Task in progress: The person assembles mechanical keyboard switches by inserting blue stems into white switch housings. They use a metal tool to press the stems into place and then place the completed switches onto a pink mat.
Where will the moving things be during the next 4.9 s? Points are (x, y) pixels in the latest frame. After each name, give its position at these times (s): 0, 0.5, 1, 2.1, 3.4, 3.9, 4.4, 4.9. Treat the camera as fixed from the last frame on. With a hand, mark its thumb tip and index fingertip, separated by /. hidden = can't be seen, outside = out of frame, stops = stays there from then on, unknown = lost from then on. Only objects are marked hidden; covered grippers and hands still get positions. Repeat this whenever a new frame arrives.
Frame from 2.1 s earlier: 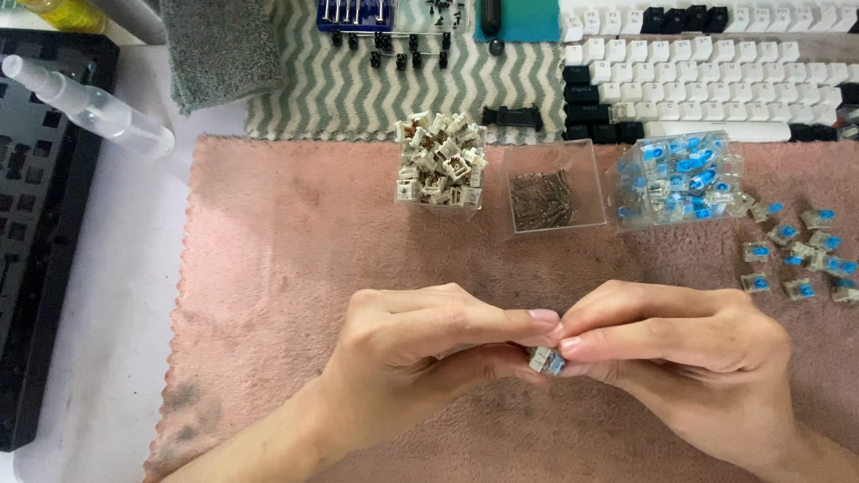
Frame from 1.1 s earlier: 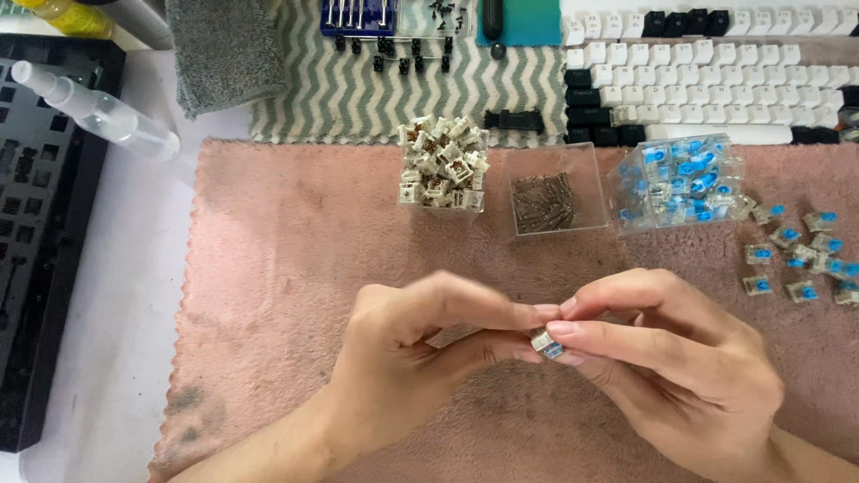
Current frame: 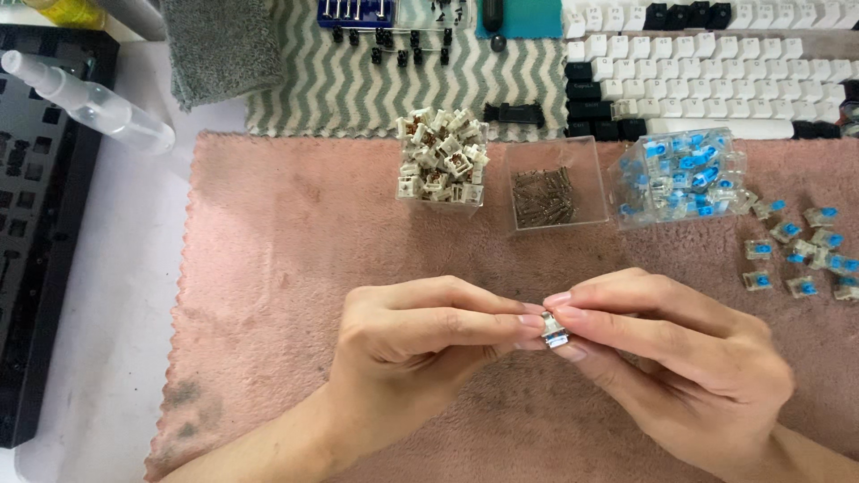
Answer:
assembled switch with blue stem: (554, 331) (556, 341) (551, 331) (553, 352) (559, 375) (546, 345) outside outside
left hand: (521, 339)/(538, 337) (525, 341)/(543, 348) (523, 334)/(539, 343) (541, 378)/(542, 343) (526, 353)/(543, 369) (540, 359)/(517, 320) (538, 319)/(538, 300) (525, 301)/(523, 293)
right hand: (565, 349)/(568, 320) (563, 356)/(570, 330) (559, 338)/(555, 319) (566, 362)/(581, 326) (564, 381)/(577, 363) (547, 374)/(550, 334) outside outside

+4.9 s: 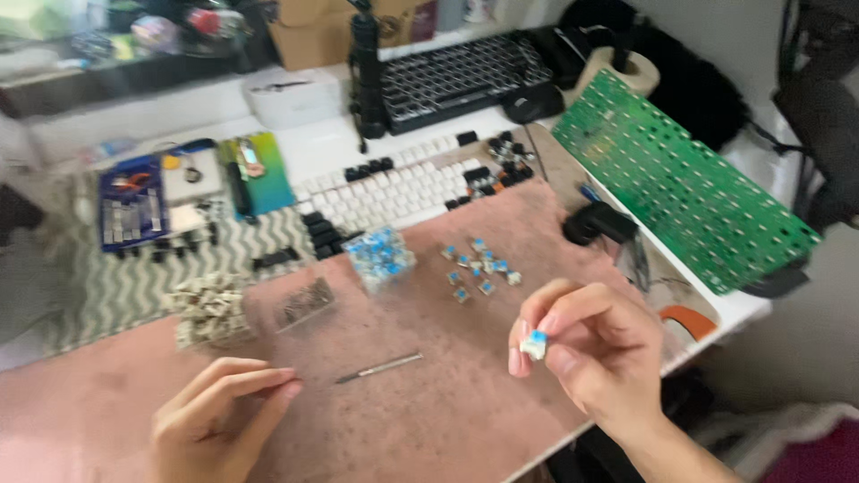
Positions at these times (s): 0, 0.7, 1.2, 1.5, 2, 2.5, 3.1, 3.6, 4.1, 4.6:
assembled switch with blue stem: (534, 345) (520, 266) hidden hidden hidden hidden hidden hidden hidden hidden
white switch bottom housing: hidden hidden hidden hidden hidden (154, 317) (287, 375) (298, 380) stops
left hand: (295, 385)/(288, 379) (248, 375)/(245, 369) (214, 336)/(197, 308) (205, 317)/(193, 305) (205, 327)/(203, 310) (151, 327)/(154, 323) (296, 381)/(296, 365) (300, 390)/(307, 367) (302, 390)/(306, 382) (305, 390)/(306, 382)
right hand: (544, 347)/(545, 336) (521, 266)/(525, 257) (436, 264)/(423, 259) (320, 303)/(303, 297) (326, 266)/(330, 288) (348, 361)/(355, 358) (373, 259)/(362, 245) (360, 244)/(362, 243) (356, 260)/(343, 251) (359, 263)/(350, 256)

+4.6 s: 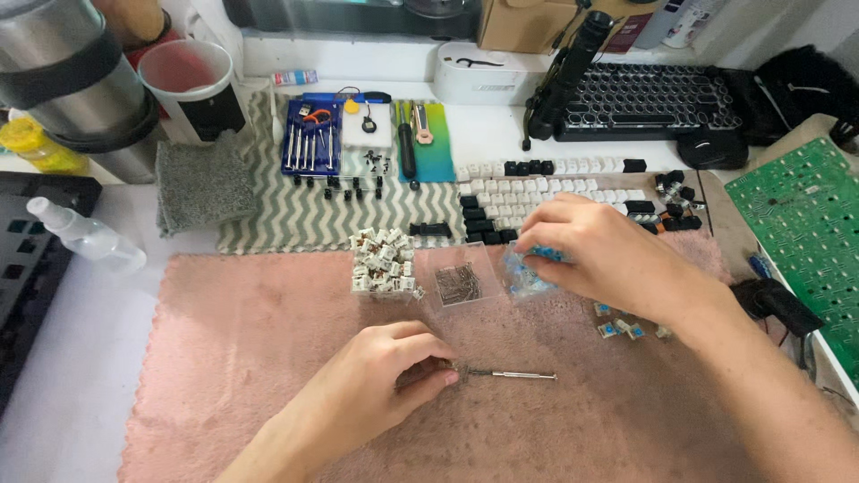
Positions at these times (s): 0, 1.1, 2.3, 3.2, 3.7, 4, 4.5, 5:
white switch bottom housing: (448, 366) (444, 365) (443, 358) (436, 352) (451, 361) (459, 369) (454, 368) (440, 364)
clear switch top housing: hidden hidden (534, 335) (461, 344) stops
left hand: (454, 373)/(452, 364) (452, 376)/(450, 362) (446, 373)/(453, 346) (437, 364)/(456, 343) (457, 383)/(460, 330) (461, 392)/(467, 336) (457, 392)/(465, 336) (439, 381)/(450, 343)
right hand: (528, 265)/(520, 255) (525, 259)/(520, 253) (546, 337)/(537, 334) (470, 382)/(458, 359) (497, 369)/(489, 363) (492, 376)/(482, 373) (481, 390)/(476, 368) (498, 354)/(487, 340)

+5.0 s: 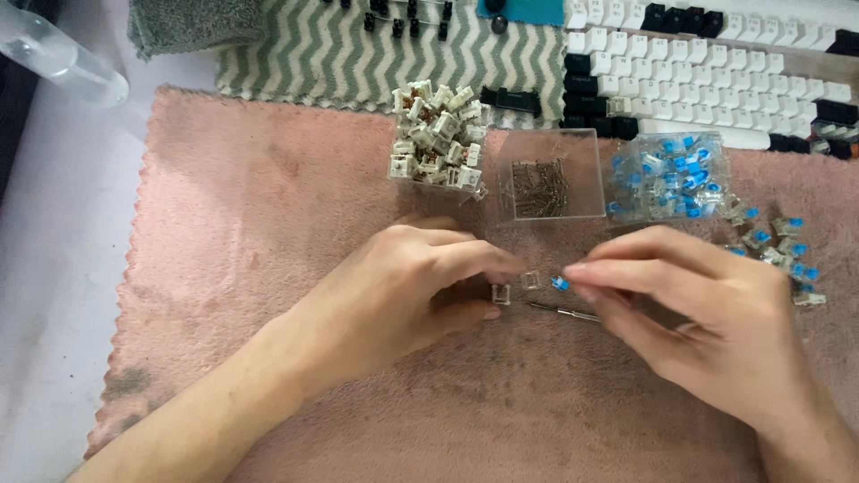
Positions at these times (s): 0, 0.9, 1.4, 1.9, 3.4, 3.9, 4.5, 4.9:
clear switch top housing: (530, 280) (537, 281) (582, 333) (569, 317) (569, 320) (567, 331) (568, 331) (569, 321)
blue switch stem: (560, 283) (549, 283) (562, 300) (576, 318) (556, 318) (569, 329) stops
left hand: (494, 311)/(519, 268) (522, 330)/(538, 259) (563, 352)/(574, 318) (542, 338)/(564, 294) (556, 332)/(558, 304) (567, 348)/(579, 313) (553, 343)/(572, 317) (566, 342)/(571, 281)
right hand: (583, 293)/(572, 274) (547, 296)/(531, 267) (585, 338)/(558, 320) (589, 330)/(572, 303) (578, 338)/(550, 313) (580, 328)/(547, 330) (578, 326)/(549, 330) (579, 325)/(551, 319)

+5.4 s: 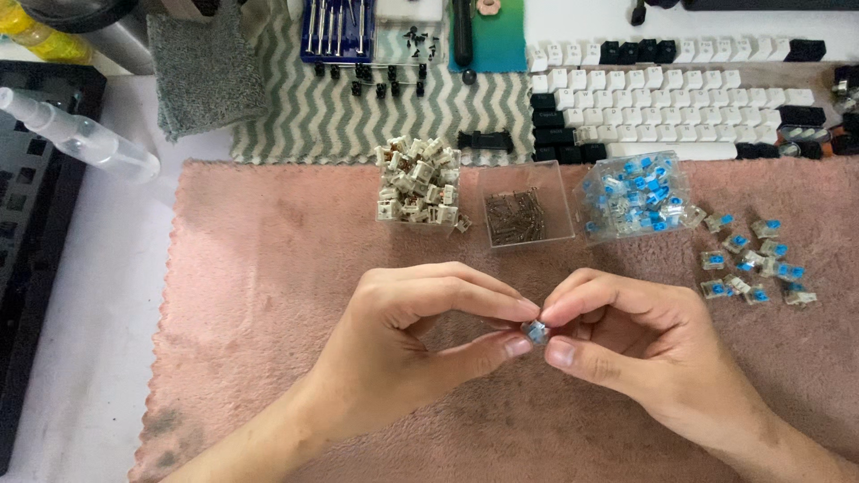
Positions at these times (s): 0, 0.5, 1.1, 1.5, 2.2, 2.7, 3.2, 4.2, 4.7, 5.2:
white switch bottom housing: hidden hidden hidden hidden hidden hidden hidden (562, 305) (552, 324) (551, 334)
clear switch top housing: (536, 331) (538, 364) (532, 360) (535, 364) (544, 346) (539, 338) (507, 291) (505, 309) (524, 321) (533, 332)
blue switch stem: (536, 333) (540, 364) (549, 359) (546, 362) (539, 345) (533, 337) (500, 291) (498, 306) (515, 321) (523, 331)
left hand: (530, 347)/(534, 316) (524, 382)/(540, 345) (517, 379)/(533, 343) (528, 376)/(538, 353) (529, 355)/(544, 334) (528, 354)/(543, 323) (499, 309)/(507, 281) (498, 317)/(511, 305) (519, 334)/(519, 311) (525, 344)/(529, 321)
right hand: (552, 353)/(545, 333) (556, 361)/(551, 356) (569, 356)/(563, 354) (569, 355)/(560, 366) (561, 341)/(556, 351) (556, 341)/(570, 335) (540, 328)/(536, 313) (559, 332)/(555, 294) (547, 355)/(564, 307) (540, 361)/(566, 312)

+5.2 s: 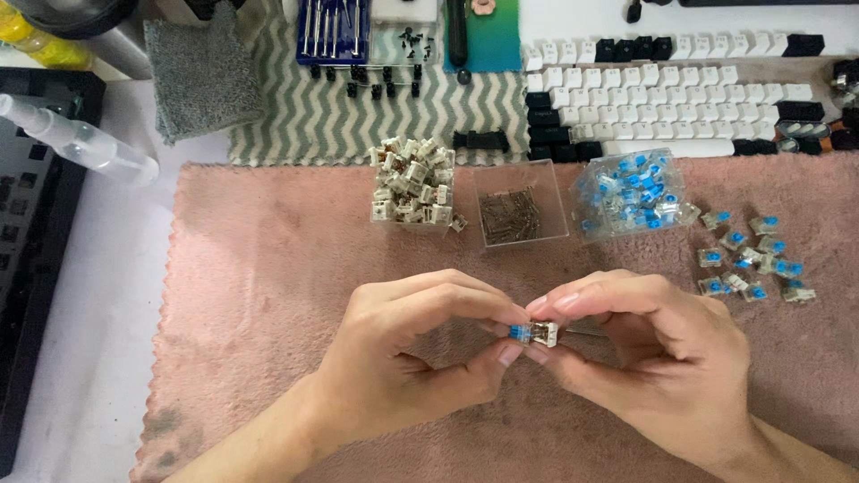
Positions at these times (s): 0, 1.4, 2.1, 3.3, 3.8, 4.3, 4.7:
white switch bottom housing: (545, 334) (539, 327) (531, 316) (540, 324) (534, 317) (537, 323) (537, 338)
clear switch top housing: (525, 333) (524, 325) (518, 314) (528, 319) (522, 313) (525, 317) (527, 331)
blue switch stem: (515, 331) (514, 324) (511, 314) (522, 318) (516, 310) (518, 314) (519, 328)
left hand: (518, 344)/(521, 322) (520, 340)/(522, 317) (518, 340)/(528, 316) (525, 340)/(536, 319) (522, 329)/(534, 313) (523, 336)/(536, 319) (527, 348)/(537, 336)
right hand: (535, 362)/(559, 312) (547, 347)/(564, 316) (553, 338)/(539, 321) (548, 338)/(551, 319) (553, 339)/(540, 313) (558, 338)/(545, 312) (557, 340)/(546, 323)

